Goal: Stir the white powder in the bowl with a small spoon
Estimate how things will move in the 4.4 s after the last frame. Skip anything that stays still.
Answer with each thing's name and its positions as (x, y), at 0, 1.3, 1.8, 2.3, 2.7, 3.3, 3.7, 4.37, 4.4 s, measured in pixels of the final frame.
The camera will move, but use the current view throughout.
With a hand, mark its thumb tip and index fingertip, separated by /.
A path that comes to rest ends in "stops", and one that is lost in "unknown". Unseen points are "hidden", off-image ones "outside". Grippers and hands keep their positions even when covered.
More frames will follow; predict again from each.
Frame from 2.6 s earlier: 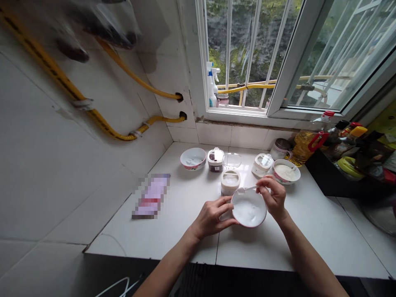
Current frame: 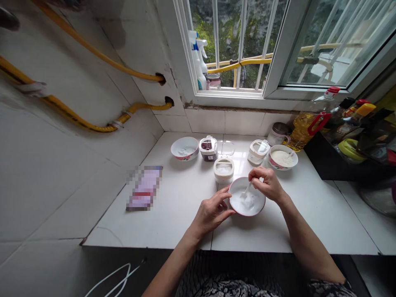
small white plastic spoon: (247, 190) (244, 180) (234, 166) (249, 190) (249, 190) (245, 180) (232, 167) (245, 191) (245, 191)
right hand: (255, 179)/(251, 184) (255, 171)/(253, 172) (248, 169)/(242, 170) (255, 180)/(251, 184) (255, 180)/(251, 184) (256, 170)/(253, 171) (244, 171)/(238, 173) (251, 181)/(247, 186) (250, 182)/(247, 187)

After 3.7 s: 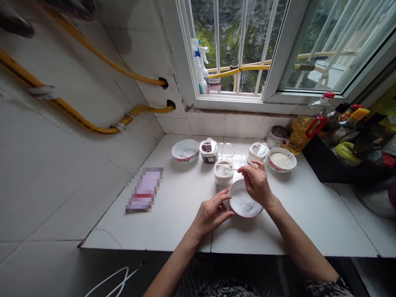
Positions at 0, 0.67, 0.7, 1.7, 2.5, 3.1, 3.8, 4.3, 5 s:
small white plastic spoon: (232, 169) (245, 193) (245, 193) (237, 170) (245, 189) (242, 191) (245, 185) (236, 166) (240, 188)
right hand: (244, 172)/(238, 174) (251, 183)/(247, 188) (250, 184)/(247, 189) (250, 167)/(249, 167) (253, 179)/(250, 182) (248, 185)/(244, 191) (253, 175)/(251, 176) (248, 167)/(245, 167) (247, 182)/(242, 186)

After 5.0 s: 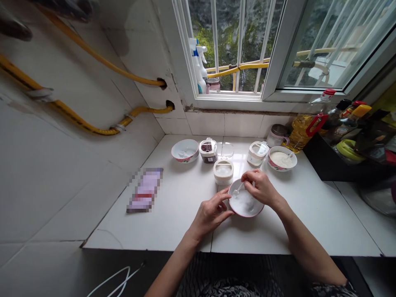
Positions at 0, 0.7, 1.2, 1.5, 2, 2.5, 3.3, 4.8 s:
small white plastic spoon: (239, 187) (243, 188) (241, 191) (243, 188) (238, 165) (245, 184) stops
right hand: (247, 182)/(242, 185) (251, 180)/(248, 184) (247, 184)/(244, 189) (251, 179)/(248, 181) (252, 164)/(250, 164) (254, 175)/(251, 178) stops

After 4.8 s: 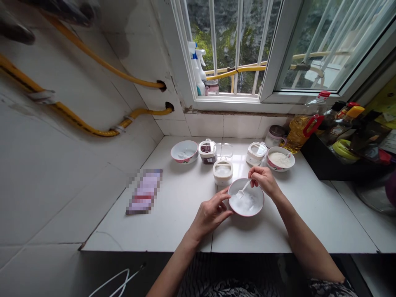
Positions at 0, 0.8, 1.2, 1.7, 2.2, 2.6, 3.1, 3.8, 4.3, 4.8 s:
small white plastic spoon: (245, 186) (230, 169) (242, 187) (241, 192) (239, 196) (242, 191) (244, 190) (245, 190) (246, 188) (246, 187)
right hand: (252, 177)/(249, 179) (242, 172)/(237, 174) (250, 179)/(248, 181) (246, 184)/(242, 188) (243, 188)/(240, 192) (249, 182)/(246, 184) (252, 179)/(249, 180) stops

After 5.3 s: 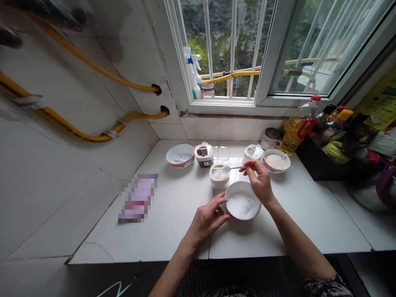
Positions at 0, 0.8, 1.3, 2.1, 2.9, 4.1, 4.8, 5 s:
small white plastic spoon: (233, 168) (237, 195) (240, 192) (237, 195) (238, 199) (230, 170) (236, 194) (235, 197)
right hand: (246, 166)/(244, 167) (242, 188)/(239, 191) (246, 182)/(244, 184) (244, 187)/(241, 190) (244, 191)/(241, 195) (244, 173)/(238, 175) (244, 187)/(239, 190) (242, 190)/(239, 193)

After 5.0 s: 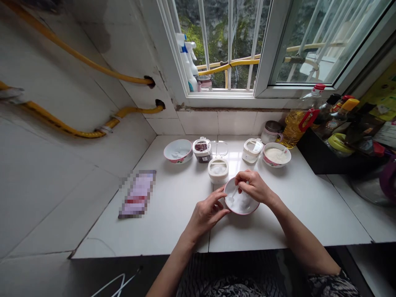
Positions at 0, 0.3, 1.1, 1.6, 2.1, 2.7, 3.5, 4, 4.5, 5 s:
small white plastic spoon: (235, 192) (239, 187) (223, 168) (240, 187) (239, 187) (241, 187) (241, 185) (235, 164) (236, 170) (239, 194)
right hand: (241, 184)/(238, 188) (246, 177)/(243, 179) (235, 171)/(227, 174) (246, 178)/(243, 183) (246, 177)/(243, 179) (247, 177)/(243, 182) (248, 175)/(245, 177) (248, 160)/(246, 159) (248, 167)/(244, 170) (243, 185)/(240, 190)

